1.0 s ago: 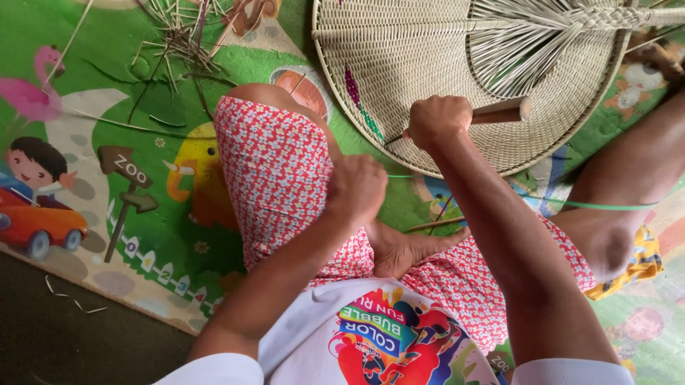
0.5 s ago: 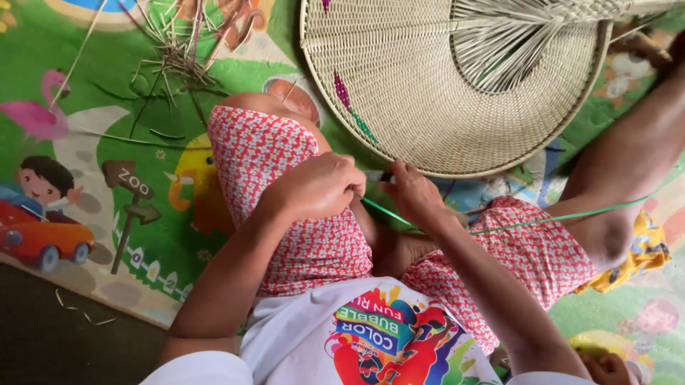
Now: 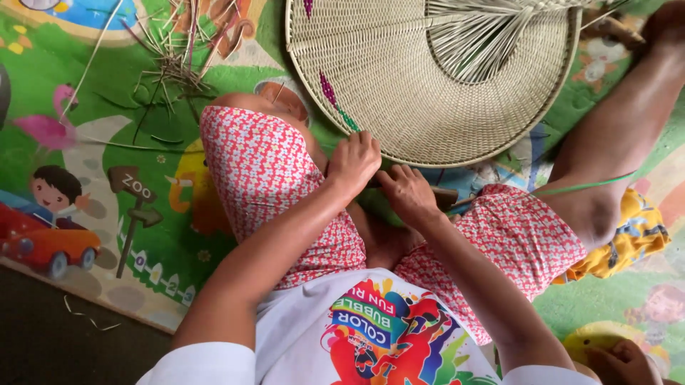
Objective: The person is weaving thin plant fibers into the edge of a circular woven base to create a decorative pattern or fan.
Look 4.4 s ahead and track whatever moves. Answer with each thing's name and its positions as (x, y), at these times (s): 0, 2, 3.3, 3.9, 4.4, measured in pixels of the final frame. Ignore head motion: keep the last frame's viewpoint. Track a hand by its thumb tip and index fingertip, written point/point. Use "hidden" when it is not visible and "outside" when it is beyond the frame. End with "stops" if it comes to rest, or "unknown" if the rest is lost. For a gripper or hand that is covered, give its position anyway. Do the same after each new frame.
round woven fan: (429, 43) (429, 43) (429, 43) (422, 61) (416, 64)
wooden-handled knife: (431, 196) (461, 189) stops
green fiber strip: (546, 192) (354, 24) (384, 142) (309, 95) (305, 96)
thin wooden pick: hidden (514, 153) (432, 150) (444, 205) (438, 202)
right hand: (381, 187)/(383, 178) (501, 139)/(502, 143) (416, 148)/(422, 150) (412, 195)/(405, 173) (401, 195)/(383, 173)

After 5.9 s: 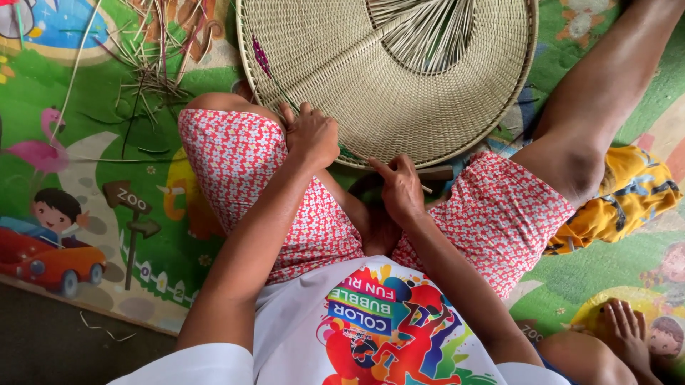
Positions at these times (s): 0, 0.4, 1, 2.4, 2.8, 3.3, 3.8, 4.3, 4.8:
green fiber strip: (284, 93) (284, 93) (285, 92) (283, 92) (295, 118) (295, 116) (294, 115) (288, 112) (289, 109)
thin wooden pick: (422, 186) (422, 187) (429, 187) (375, 143) (391, 144) (436, 189) (433, 189) (388, 159) (399, 148)
left hand: (327, 138)/(325, 137) (328, 140)/(327, 140) (328, 134)/(327, 139) (337, 139)/(340, 143) (363, 147)/(360, 149) (355, 146)/(349, 151) (340, 137)/(335, 144) stops
right hand: (389, 176)/(369, 160) (390, 176)/(368, 160) (393, 174)/(375, 159) (374, 163)/(375, 164) (394, 150)/(400, 166) (383, 168)/(389, 168) (380, 168)/(386, 167) (390, 165)/(397, 163) (394, 164)/(403, 156)

